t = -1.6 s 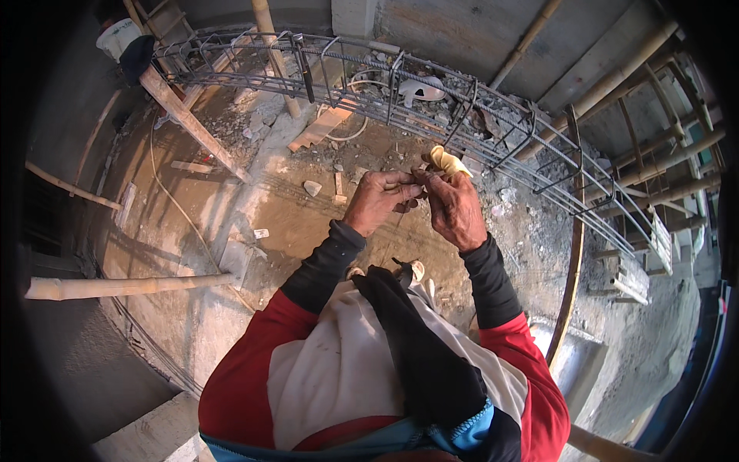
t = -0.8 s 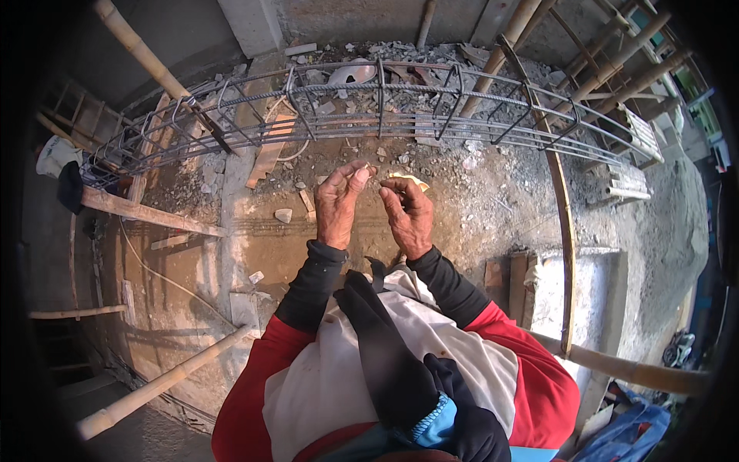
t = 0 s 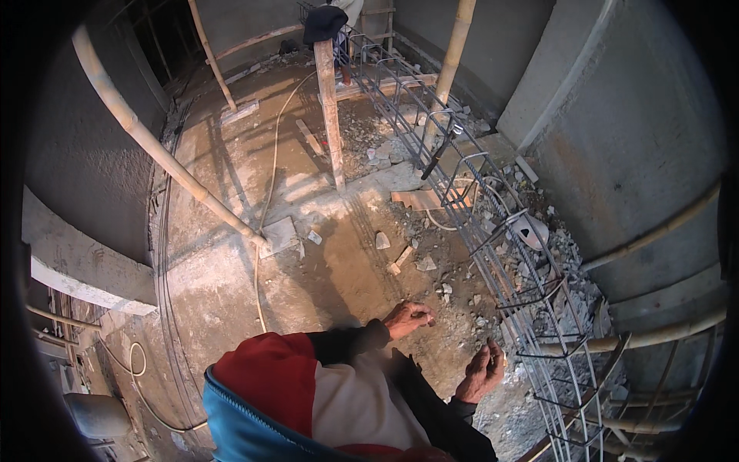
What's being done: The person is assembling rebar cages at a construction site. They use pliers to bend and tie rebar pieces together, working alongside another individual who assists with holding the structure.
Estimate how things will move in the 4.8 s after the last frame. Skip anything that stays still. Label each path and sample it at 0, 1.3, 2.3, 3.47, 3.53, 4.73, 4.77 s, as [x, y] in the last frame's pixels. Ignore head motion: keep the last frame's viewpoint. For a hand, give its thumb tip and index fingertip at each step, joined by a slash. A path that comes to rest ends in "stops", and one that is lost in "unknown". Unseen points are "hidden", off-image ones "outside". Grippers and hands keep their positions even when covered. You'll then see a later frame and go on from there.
dark metal pliers: [440, 150] [454, 150] [225, 93] [225, 60] [227, 62] [250, 41] [250, 40]
short tie wire: [490, 344] [432, 220] [319, 164] [275, 72] [276, 73] [288, 40] [289, 40]
left hand: [428, 318]/[433, 317] [452, 167]/[447, 158] [239, 104]/[243, 99] [230, 76]/[230, 76] [232, 76]/[232, 75] [253, 46]/[253, 47] [253, 47]/[253, 48]
right hand: [487, 348]/[486, 343] [431, 226]/[432, 226] [319, 168]/[318, 166] [277, 72]/[278, 72] [276, 72]/[277, 72] [287, 40]/[288, 40] [288, 40]/[289, 41]

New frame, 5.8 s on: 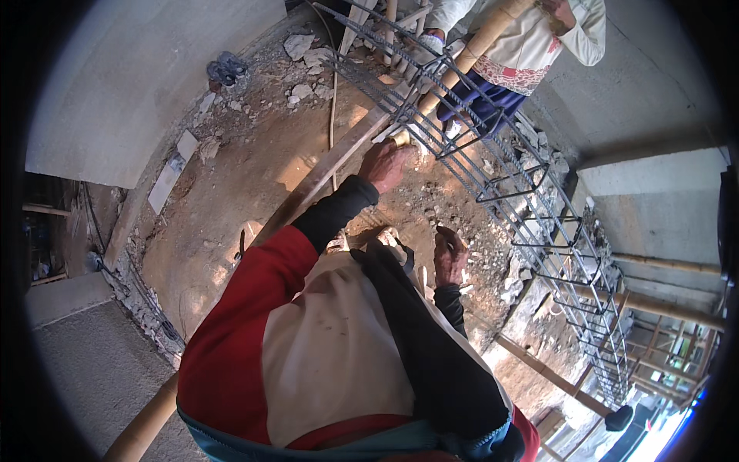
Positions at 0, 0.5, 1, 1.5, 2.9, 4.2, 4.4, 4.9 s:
short tie wire: hidden hidden hidden hidden [450, 169] [458, 147] [461, 149] [449, 154]
left hand: [403, 160]/[413, 151] [435, 144]/[441, 141] [444, 145]/[450, 138] [451, 142]/[452, 141] [446, 149]/[447, 138] [458, 146]/[452, 145] [465, 152]/[453, 155] [447, 151]/[432, 148]
right hand: [439, 236]/[440, 229] [465, 221]/[465, 216] [452, 207]/[453, 202] [453, 192]/[454, 188] [450, 178]/[454, 171] [454, 152]/[457, 143] [452, 149]/[454, 139] [453, 158]/[452, 154]

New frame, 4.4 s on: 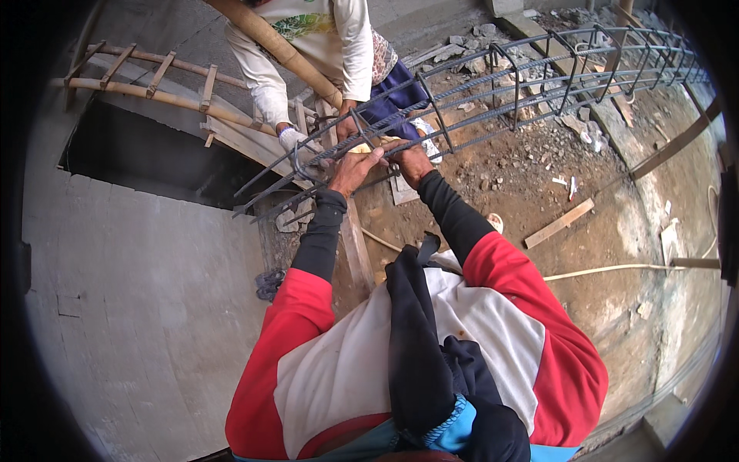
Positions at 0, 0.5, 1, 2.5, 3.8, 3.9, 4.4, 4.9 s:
short tie wire: [386, 152] [387, 165] [386, 173] [383, 162] stops
left hand: [380, 154]/[385, 164] [378, 168]/[372, 180] [378, 184]/[372, 187] [381, 168]/[372, 155] [375, 150]/[372, 144] [377, 147]/[372, 141] [381, 159]/[377, 161] [390, 162]/[390, 164]
right hand: [388, 158]/[379, 152] [397, 160]/[394, 159] [393, 162]/[391, 159] [391, 159]/[393, 157] [390, 160]/[391, 156] [390, 160]/[391, 156] [390, 160]/[392, 157] [390, 166]/[388, 164]

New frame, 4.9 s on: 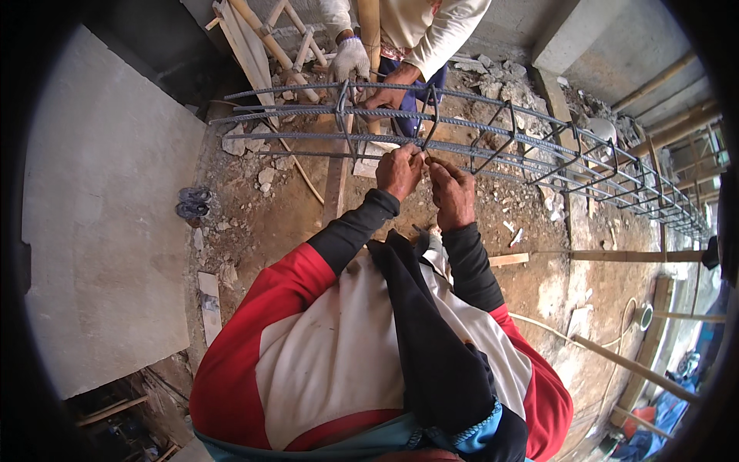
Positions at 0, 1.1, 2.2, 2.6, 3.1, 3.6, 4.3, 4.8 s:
short tie wire: [424, 155] [419, 170] [412, 161] [412, 161] hidden hidden hidden hidden
left hand: [422, 156]/[418, 157] [421, 158]/[417, 153] [384, 141]/[392, 144] [387, 133]/[393, 138] [413, 144]/[413, 148] [415, 148]/[414, 153] [441, 123]/[450, 112] [444, 122]/[457, 115]
right hand: [435, 166]/[427, 161] [412, 187]/[414, 185] [421, 193]/[418, 181] [430, 192]/[427, 181] [429, 195]/[426, 183] [436, 188]/[432, 179] [478, 96]/[476, 94] [479, 119]/[486, 100]

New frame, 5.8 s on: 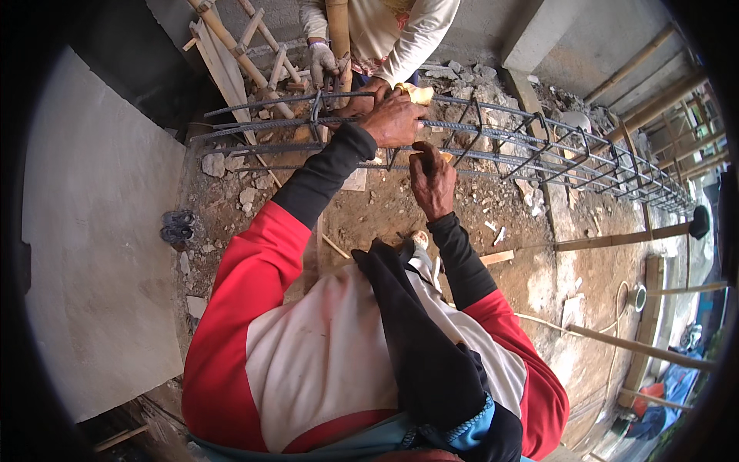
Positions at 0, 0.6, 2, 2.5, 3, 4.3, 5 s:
left hand: [416, 131]/[425, 119] [426, 122]/[428, 111] [336, 400]/[323, 397] [312, 371]/[297, 366] [359, 276]/[352, 266] [370, 349]/[370, 344] [360, 444]/[356, 441]
right hand: [416, 158]/[418, 144] [439, 163]/[437, 150] [445, 334]/[443, 332] [451, 332]/[448, 324] [448, 292]/[443, 284] [445, 279]/[442, 276] [352, 427]/[348, 423]

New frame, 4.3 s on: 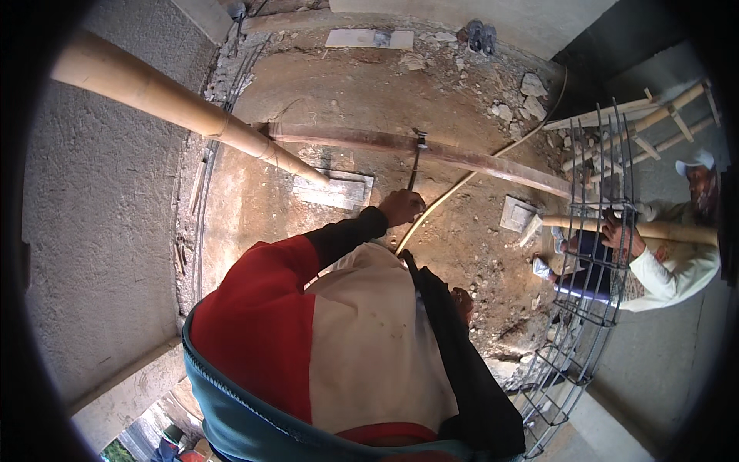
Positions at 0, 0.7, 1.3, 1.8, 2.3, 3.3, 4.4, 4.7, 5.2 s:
long thin tie wire: hidden [287, 139] [288, 146] [306, 151] [347, 87] [395, 444] [443, 435] [459, 423] [461, 421]
left hand: [422, 207]/[422, 208] [282, 172]/[283, 168] [282, 158]/[288, 155] [290, 151]/[296, 149] [285, 152]/[291, 151] [317, 200]/[312, 180] [585, 310]/[587, 309] [572, 281]/[570, 284] [581, 327]/[589, 323]
right hand: [453, 292]/[454, 289] [313, 167]/[314, 164] [292, 149]/[292, 151] [320, 146]/[321, 145] [443, 215]/[440, 211] [395, 456]/[397, 448] [432, 439]/[432, 432] [454, 430]/[453, 423] [456, 426]/[457, 420]

